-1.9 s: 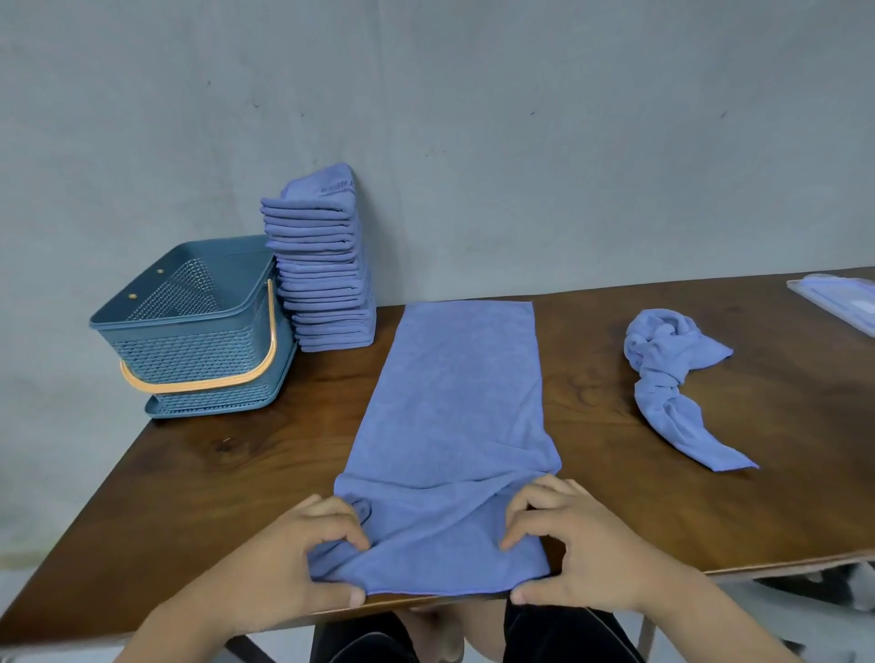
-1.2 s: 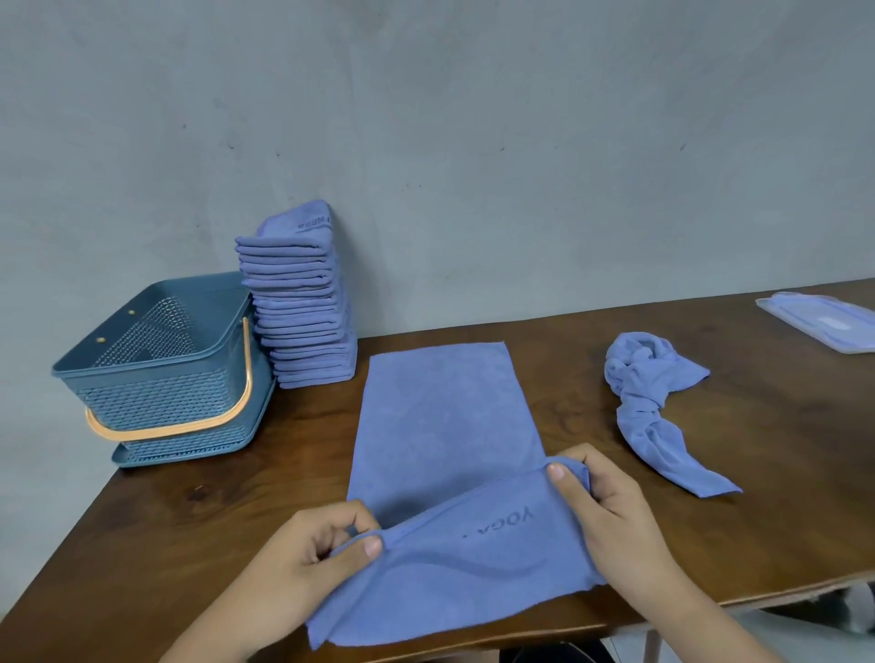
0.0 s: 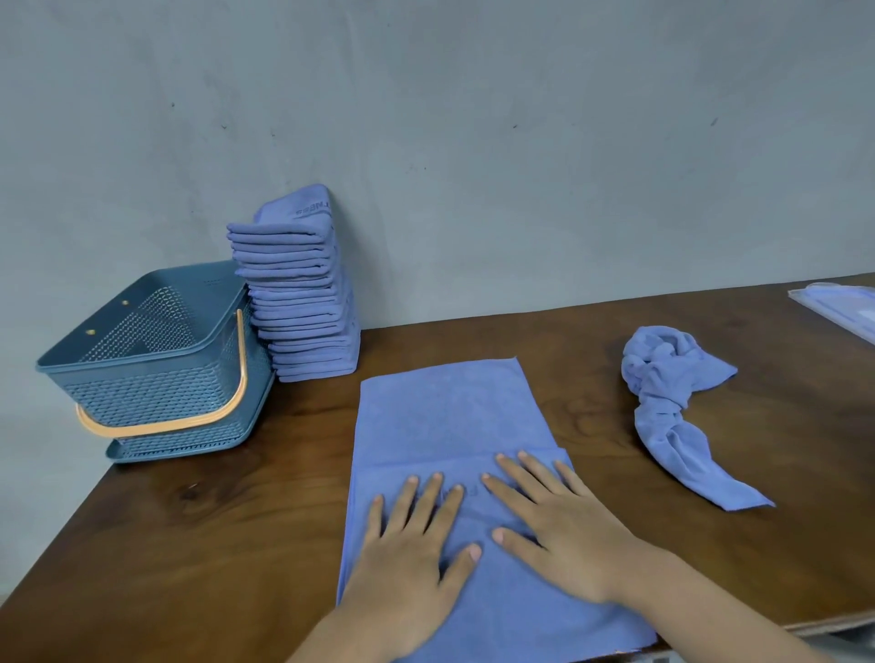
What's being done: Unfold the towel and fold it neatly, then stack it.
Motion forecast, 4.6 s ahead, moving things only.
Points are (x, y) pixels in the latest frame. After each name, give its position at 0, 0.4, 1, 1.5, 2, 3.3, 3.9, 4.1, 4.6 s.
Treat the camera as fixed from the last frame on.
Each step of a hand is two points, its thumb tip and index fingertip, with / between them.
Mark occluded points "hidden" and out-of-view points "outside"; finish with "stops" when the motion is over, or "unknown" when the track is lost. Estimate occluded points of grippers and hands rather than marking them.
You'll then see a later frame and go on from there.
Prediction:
blue towel: (468, 499) (472, 509) (457, 431) (443, 409) (447, 416) (443, 430) (452, 432) (458, 442) (453, 452)
left hand: (475, 543)/(462, 476) (387, 468)/(389, 459) (365, 360)/(352, 378) (369, 406)/(369, 383) (373, 387)/(379, 372) (378, 404)/(373, 380) (436, 401)/(441, 375) (462, 420)/(455, 383) (388, 439)/(379, 407)
right hand: (497, 528)/(485, 467) (560, 458)/(557, 453) (531, 337)/(528, 340) (511, 391)/(505, 390) (513, 384)/(499, 383) (514, 377)/(501, 370) (506, 382)/(502, 367) (502, 384)/(504, 367) (468, 420)/(463, 386)

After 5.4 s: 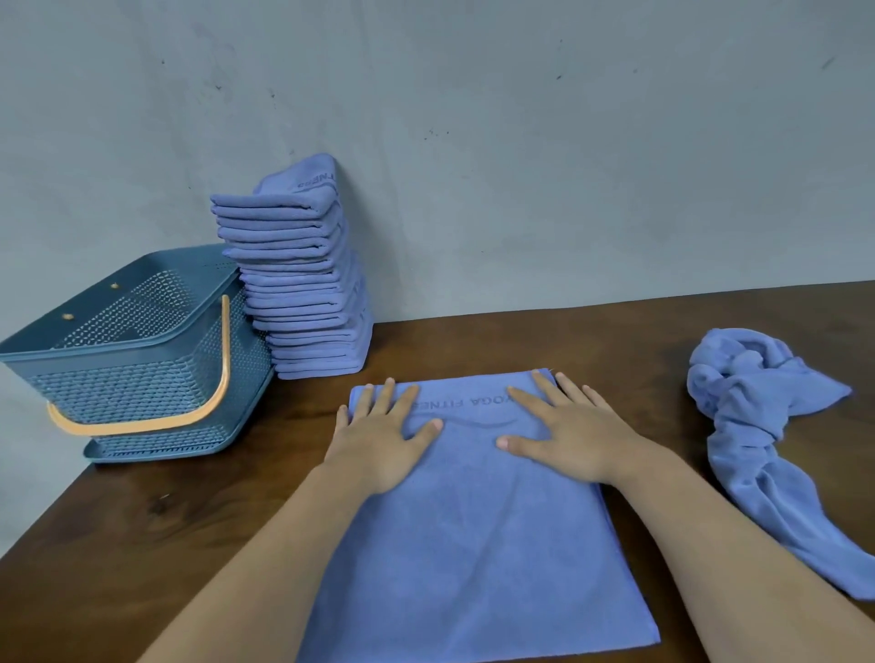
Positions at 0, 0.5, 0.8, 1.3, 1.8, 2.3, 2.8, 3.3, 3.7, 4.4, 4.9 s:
blue towel: (472, 517) (440, 486) (435, 536) (435, 536) (435, 536) (435, 536) (435, 536) (435, 536) (434, 545) (441, 532) (438, 484)
left hand: (438, 420)/(414, 382) (426, 481)/(429, 439) (445, 498)/(429, 441) (426, 557)/(410, 483) (444, 476)/(428, 428) (447, 479)/(427, 426) (449, 511)/(448, 472) (463, 657)/(461, 625) (472, 655)/outside (311, 656)/(326, 647) (311, 528)/(321, 538)
right hand: (502, 438)/(508, 383) (436, 516)/(435, 456) (525, 531)/(535, 462) (461, 574)/(468, 489) (467, 494)/(461, 439) (482, 419)/(486, 380) (464, 542)/(464, 471) (516, 641)/(500, 589) outside/(512, 657) (642, 622)/(618, 604) (622, 507)/(615, 520)

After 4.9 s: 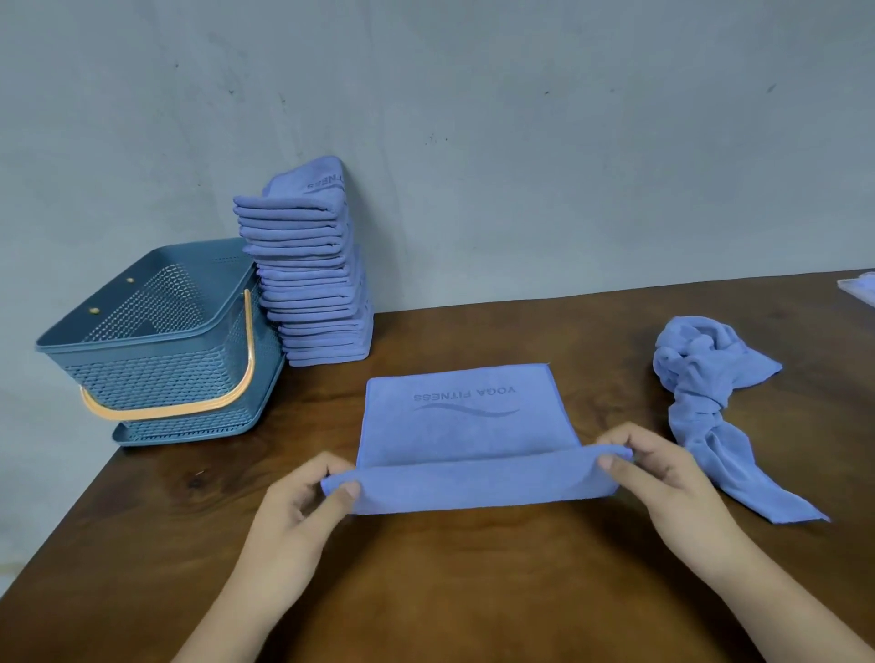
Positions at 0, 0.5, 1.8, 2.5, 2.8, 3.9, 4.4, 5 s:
blue towel: (468, 442) (463, 407) (457, 410) (467, 410) (467, 410) (492, 430) stops
left hand: (357, 485)/(363, 493) (378, 378)/(369, 365) (384, 407)/(377, 370) (459, 413)/(449, 372) (437, 406)/(418, 368) (512, 429)/(497, 380) stops
right hand: (602, 460)/(597, 470) (540, 356)/(541, 337) (487, 415)/(493, 370) (483, 426)/(494, 372) (489, 423)/(503, 367) (532, 396)/(535, 389) (530, 394)/(541, 395) (544, 404)/(551, 378)

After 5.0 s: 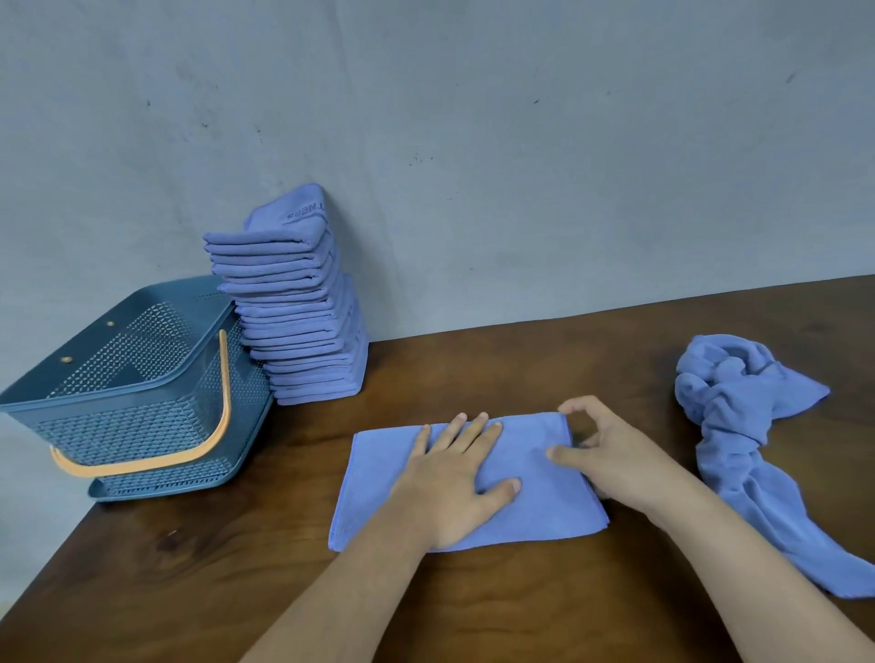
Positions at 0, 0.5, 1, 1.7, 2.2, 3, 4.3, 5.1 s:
blue towel: (492, 476) (486, 474) (514, 507) (476, 521) (426, 526) (384, 541) (417, 525) (406, 496)
left hand: (516, 476)/(500, 416) (516, 475)/(498, 416) (542, 503)/(517, 440) (409, 519)/(405, 463) (325, 488)/(339, 455) (346, 475)/(350, 453) (390, 529)/(383, 471) (343, 446)/(367, 452)
right hand: (549, 446)/(556, 415) (554, 441)/(548, 398) (574, 494)/(578, 441) (578, 484)/(568, 433) (466, 453)/(444, 402) (367, 485)/(369, 442) (419, 538)/(428, 460) (415, 451)/(412, 409)

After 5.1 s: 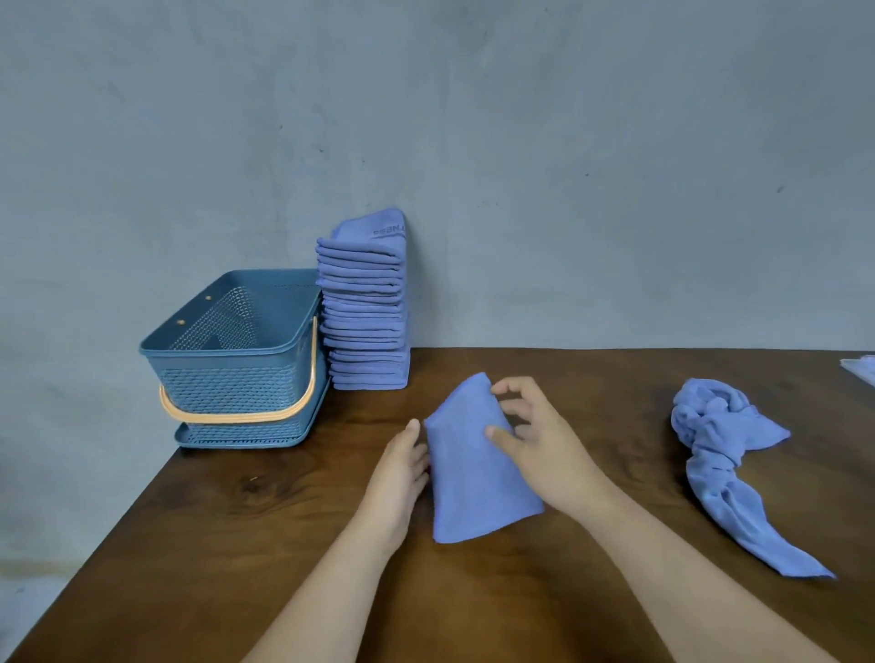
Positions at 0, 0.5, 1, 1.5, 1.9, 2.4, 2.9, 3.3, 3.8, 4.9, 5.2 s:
blue towel: (473, 462) (449, 395) (387, 329) (363, 176) (363, 225) stops
blue towel: (716, 455) (716, 455) (716, 455) (716, 455) (716, 455) (716, 455) (716, 455) (732, 413) (547, 393) (548, 462) (551, 458)
left hand: (422, 420)/(429, 431) (405, 377)/(365, 349) (356, 332)/(338, 302) (330, 181)/(337, 153) (332, 237)/(345, 219) (320, 232)/(329, 220) (477, 354)/(484, 348) (511, 424)/(517, 422) (483, 417)/(489, 402) (493, 415)/(474, 430) (450, 426)/(454, 415)
right hand: (491, 425)/(493, 394) (489, 351)/(467, 336) (421, 279)/(400, 261) (399, 172)/(389, 156) (393, 224)/(385, 215) (420, 232)/(414, 218) (573, 364)/(570, 342) (657, 435)/(684, 405) (516, 429)/(511, 407) (549, 409)/(543, 415) (567, 400)/(570, 385)

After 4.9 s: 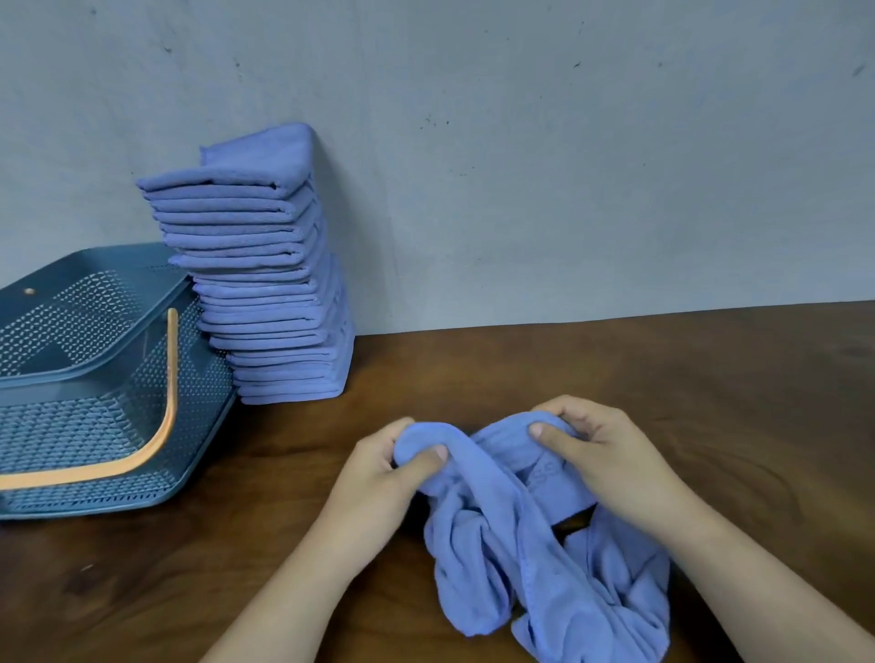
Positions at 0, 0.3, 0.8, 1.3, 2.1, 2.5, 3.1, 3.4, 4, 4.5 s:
blue towel: (536, 540) (542, 524) (545, 547) (506, 559) (509, 578) (515, 563) (522, 550) (517, 546) (506, 526) (504, 506)
left hand: (449, 443)/(423, 465) (390, 457)/(392, 443) (476, 474)/(479, 451) (388, 461)/(404, 484) (435, 449)/(425, 416) (463, 414)/(444, 376) (440, 403)/(427, 395) (406, 430)/(418, 394) (425, 422)/(409, 387) (463, 414)/(440, 379)
right hand: (537, 424)/(529, 432) (565, 404)/(568, 380) (535, 461)/(548, 465) (546, 446)/(541, 399) (580, 434)/(581, 413) (584, 434)/(570, 426) (583, 429)/(564, 397) (579, 428)/(573, 389) (554, 439)/(561, 402) (556, 432)/(556, 400)

